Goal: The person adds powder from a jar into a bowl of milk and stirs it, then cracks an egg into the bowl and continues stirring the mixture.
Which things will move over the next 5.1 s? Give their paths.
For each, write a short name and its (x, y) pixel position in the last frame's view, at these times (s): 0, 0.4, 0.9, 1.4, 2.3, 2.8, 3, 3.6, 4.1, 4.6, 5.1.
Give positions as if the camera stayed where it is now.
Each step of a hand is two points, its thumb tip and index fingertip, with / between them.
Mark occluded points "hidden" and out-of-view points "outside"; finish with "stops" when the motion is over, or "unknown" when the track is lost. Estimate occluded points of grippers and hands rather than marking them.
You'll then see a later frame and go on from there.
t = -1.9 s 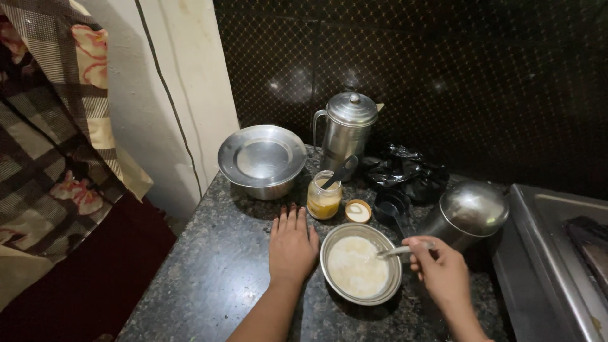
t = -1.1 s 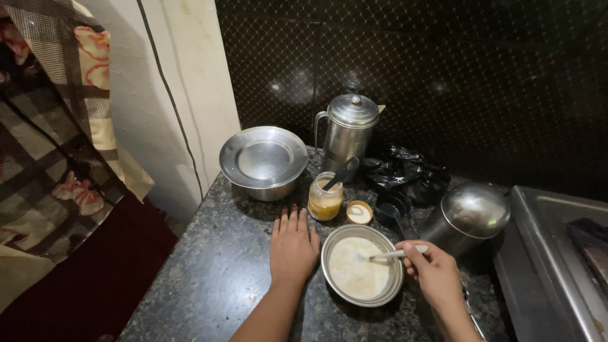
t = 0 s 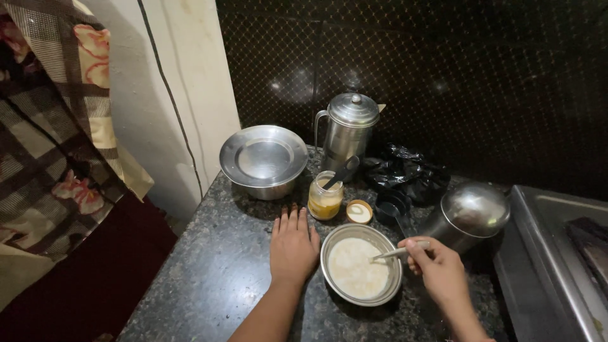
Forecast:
right hand: (410, 243)/(401, 246) (414, 244)/(402, 248) (416, 239)/(409, 242) (415, 240)/(409, 242) (419, 243)/(411, 248) (420, 244)/(414, 248) (410, 241)/(402, 243) (407, 247)/(398, 250) (404, 238)/(394, 239) (413, 245)/(406, 247) (414, 247)/(404, 252)

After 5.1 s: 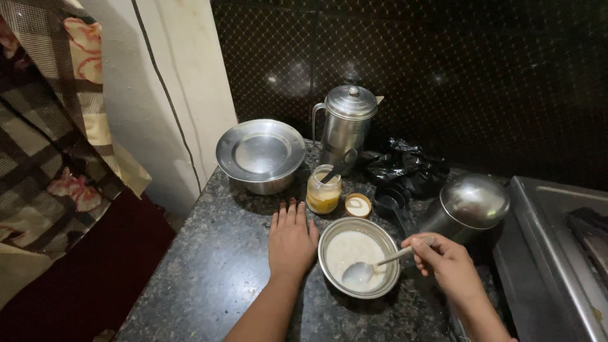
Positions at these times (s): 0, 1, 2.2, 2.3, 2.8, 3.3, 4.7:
metal spoon: (389, 258) (373, 226) (383, 246) (384, 248) (387, 235) (390, 251) (377, 245)
right hand: (415, 240)/(405, 245) (387, 211)/(386, 207) (409, 234)/(395, 235) (408, 237)/(396, 238) (419, 226)/(408, 225) (413, 241)/(404, 242) (403, 238)/(392, 235)

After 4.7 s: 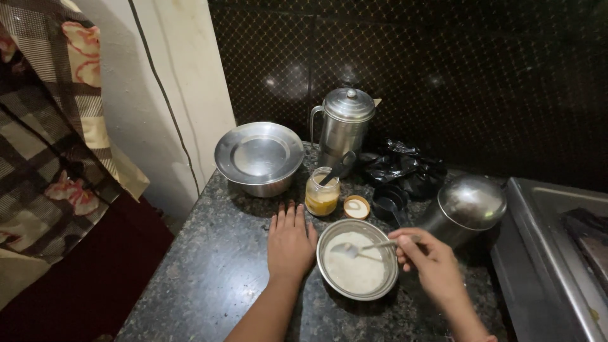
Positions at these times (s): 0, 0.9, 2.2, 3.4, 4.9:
metal spoon: (376, 246) (381, 255) (389, 254) (397, 245) (387, 236)
right hand: (402, 239)/(391, 236) (404, 242)/(394, 244) (410, 242)/(400, 243) (421, 235)/(414, 234) (412, 232)/(404, 230)

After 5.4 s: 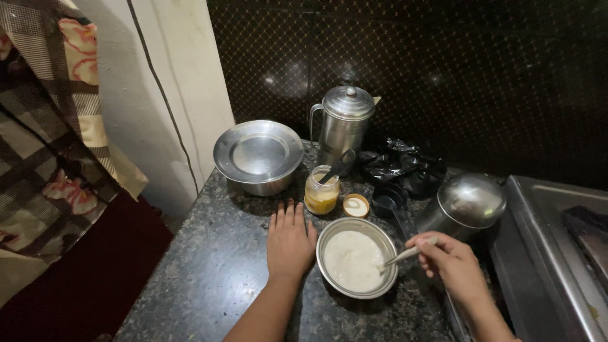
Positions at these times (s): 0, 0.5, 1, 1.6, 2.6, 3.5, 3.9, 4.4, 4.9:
metal spoon: (399, 257) (381, 243) (386, 240) (384, 238) (378, 235) (386, 249) (377, 243) (393, 252) (381, 257)
right hand: (422, 241)/(410, 245) (412, 233)/(399, 232) (410, 233)/(401, 230) (408, 235)/(398, 232) (403, 227)/(394, 224) (403, 233)/(394, 240) (403, 233)/(391, 235) (411, 245)/(403, 245) (398, 248)/(389, 248)

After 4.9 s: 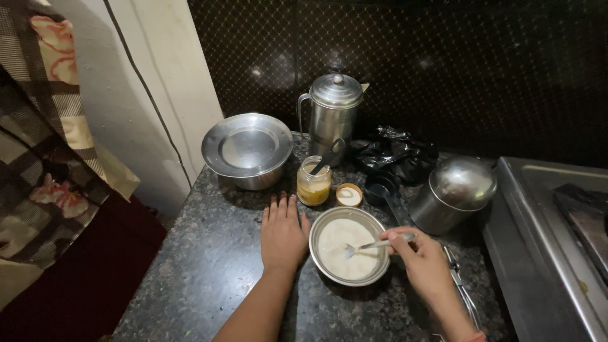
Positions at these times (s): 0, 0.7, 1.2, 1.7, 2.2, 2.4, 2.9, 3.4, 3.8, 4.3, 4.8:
metal spoon: (375, 245) (372, 231) (393, 241) (374, 246) (389, 232) (368, 230) (392, 241) (373, 246) (389, 245) (375, 238) (373, 227)
right hand: (391, 235)/(383, 236) (395, 226)/(387, 224) (411, 228)/(407, 229) (394, 236)/(386, 236) (410, 224)/(403, 221) (392, 226)/(382, 224) (409, 228)/(405, 228) (398, 235)/(387, 237) (406, 233)/(398, 235) (390, 228)/(385, 229) (391, 221)/(386, 218)

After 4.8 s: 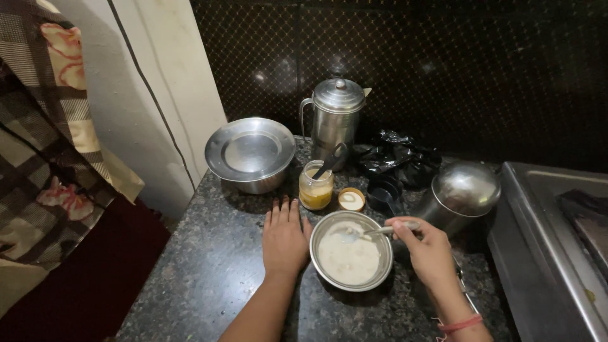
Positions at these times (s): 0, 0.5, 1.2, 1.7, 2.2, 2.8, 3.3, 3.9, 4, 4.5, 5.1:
metal spoon: (376, 232) (394, 242) (385, 246) (378, 239) (383, 234) (384, 246) (391, 243) (381, 246) (389, 248) (367, 226) (389, 245)
right hand: (395, 226)/(389, 223) (407, 233)/(404, 232) (401, 237)/(396, 237) (399, 243)/(392, 236) (411, 224)/(401, 223) (401, 237)/(397, 234) (407, 232)/(403, 232) (395, 237)/(391, 237) (407, 233)/(403, 231) (378, 219)/(374, 219) (413, 231)/(403, 233)

